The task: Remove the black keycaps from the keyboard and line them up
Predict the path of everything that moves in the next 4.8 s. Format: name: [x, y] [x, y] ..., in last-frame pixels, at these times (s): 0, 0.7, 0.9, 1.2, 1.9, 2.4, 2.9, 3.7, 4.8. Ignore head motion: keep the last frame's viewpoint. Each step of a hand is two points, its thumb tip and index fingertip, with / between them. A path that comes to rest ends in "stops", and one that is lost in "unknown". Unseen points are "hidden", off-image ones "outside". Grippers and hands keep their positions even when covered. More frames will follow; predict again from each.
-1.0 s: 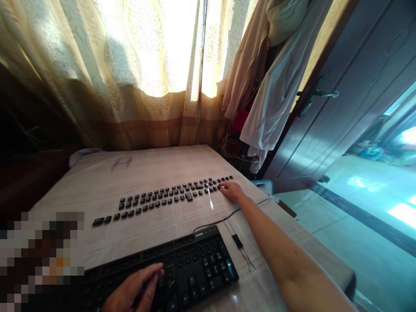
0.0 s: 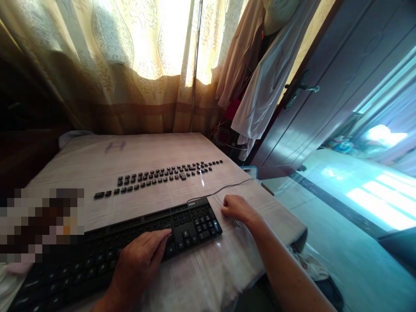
keycap puller with black handle: [232, 218] [228, 201] [220, 204] [212, 199] [215, 198] [217, 201] [225, 202] [218, 207] [211, 198]
left hand: [164, 240]/[170, 234] [180, 256]/[183, 239] [180, 256]/[184, 242] [179, 255]/[184, 242] [177, 252]/[184, 244] [175, 251]/[187, 240] [175, 251]/[187, 240] [185, 251]/[184, 238] [171, 245]/[172, 224]
right hand: [224, 210]/[225, 210] [223, 200]/[224, 196] [216, 206]/[216, 201] [209, 206]/[207, 204] [210, 207]/[212, 205] [212, 208]/[213, 207] [216, 206]/[218, 204] [208, 210]/[210, 210] [205, 201]/[203, 197]

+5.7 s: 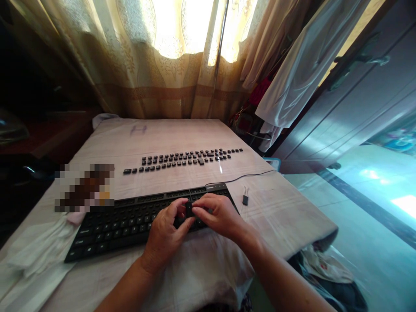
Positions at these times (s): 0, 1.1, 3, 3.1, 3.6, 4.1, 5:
black keyboard: [159, 219] [159, 219] [159, 219] [159, 219] [159, 219] [159, 219] [169, 221]
long black keycap: [188, 209] [187, 204] [235, 157] stops
left hand: [189, 217]/[187, 201] [183, 213]/[184, 197] [169, 206]/[169, 193] [168, 204]/[168, 192] [166, 201]/[165, 189] [145, 203]/[148, 195] [65, 248]/[75, 238]
right hand: [193, 209]/[190, 212] [190, 210]/[184, 212] [232, 158]/[233, 157] [233, 158]/[234, 157] [243, 172]/[238, 170] [254, 198]/[243, 198] [236, 192]/[237, 188]

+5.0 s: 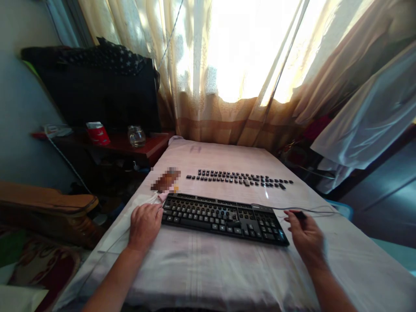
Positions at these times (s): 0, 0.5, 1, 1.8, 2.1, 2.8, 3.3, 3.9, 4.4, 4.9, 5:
keycap puller with black handle: [298, 215] [314, 221] [325, 215] [226, 186] [213, 194] [199, 201] [199, 202] [207, 193] [213, 187] stops
black keyboard: [221, 218] [235, 219] [244, 220] [249, 225] stops
left hand: [161, 209]/[162, 207] [175, 212]/[176, 212] [186, 205]/[185, 210] [191, 196]/[197, 198] [193, 197]/[198, 200] [193, 199]/[198, 201] [198, 199]/[201, 200] [199, 199]/[201, 201] [202, 202]/[208, 201] [204, 203]/[209, 209] [204, 202]/[207, 209]
right hand: [287, 211]/[287, 211] [297, 213]/[299, 214] [309, 208]/[309, 208] [219, 190]/[223, 185] [207, 202]/[209, 198] [200, 212]/[195, 206] [202, 213]/[195, 207] [207, 204]/[207, 203] [213, 198]/[212, 199] stops

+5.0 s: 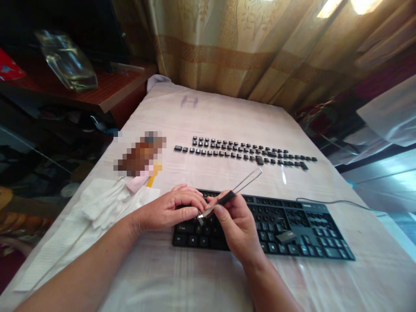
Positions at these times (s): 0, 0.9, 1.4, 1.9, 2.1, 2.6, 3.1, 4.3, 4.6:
keycap puller with black handle: [226, 198] [223, 204] [225, 200] [225, 197] [226, 196] [230, 202] [239, 197] [212, 210] [203, 213]
wide black keycap: hidden [178, 172] [174, 160] [177, 159] [176, 153] stops
left hand: [200, 212]/[204, 217] [175, 167]/[176, 164] [173, 163]/[173, 159] [175, 159]/[176, 159] [175, 155]/[176, 156] [172, 156]/[174, 153] [183, 185]/[185, 182] [184, 189]/[186, 188] [184, 189]/[186, 187]
right hand: [215, 204]/[215, 202] [213, 209]/[207, 211] [217, 203]/[207, 206] [217, 201]/[208, 198] [217, 201]/[209, 199] [213, 204]/[212, 198] [221, 196]/[222, 195] [202, 213]/[198, 214] [198, 214]/[191, 218]

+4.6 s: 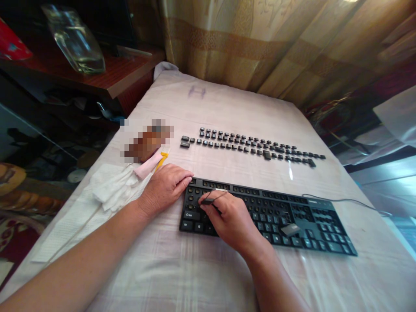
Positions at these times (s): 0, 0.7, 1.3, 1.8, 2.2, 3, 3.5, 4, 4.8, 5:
keycap puller with black handle: [210, 202] [215, 199] [231, 190] [232, 189] [231, 192] [245, 184] stops
small black keycap: hidden hidden [202, 207] [205, 200] [206, 196] [189, 160] [193, 145] stops
left hand: [190, 178]/[192, 177] [192, 181]/[192, 177] [192, 181]/[192, 177] [213, 209]/[208, 195] [207, 200]/[206, 195] [188, 164]/[191, 157] [191, 148]/[195, 144] [189, 148]/[192, 144] stops
right hand: [205, 202]/[198, 206] [209, 201]/[202, 203] [218, 192]/[213, 197] [220, 192]/[214, 194] [218, 192]/[211, 193] [231, 184]/[224, 184] stops

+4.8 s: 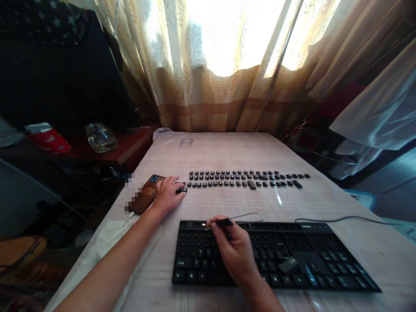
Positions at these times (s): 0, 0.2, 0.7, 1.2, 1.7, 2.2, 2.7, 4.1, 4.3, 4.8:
keycap puller with black handle: [224, 223] [224, 222] [224, 219] [211, 235] [206, 245] [208, 241] [220, 228] [213, 233] [214, 232] [216, 229]
small black keycap: hidden hidden hidden hidden hidden [200, 252] [200, 252] [199, 243] [196, 233] [178, 217]
left hand: [182, 193]/[184, 189] [181, 192]/[183, 189] [180, 208]/[183, 206] [181, 221]/[185, 218] [182, 222]/[185, 221] [185, 226]/[185, 221] [186, 227]/[186, 219] [197, 242]/[200, 238] [192, 235]/[195, 231] [178, 215]/[180, 215]
right hand: [213, 224]/[209, 224] [213, 224]/[208, 222] [214, 223]/[211, 223] [203, 242]/[200, 246] [200, 250]/[197, 254] [202, 245]/[204, 254] [211, 234]/[207, 239] [205, 239]/[199, 244] [205, 238]/[200, 242] [207, 234]/[204, 238]

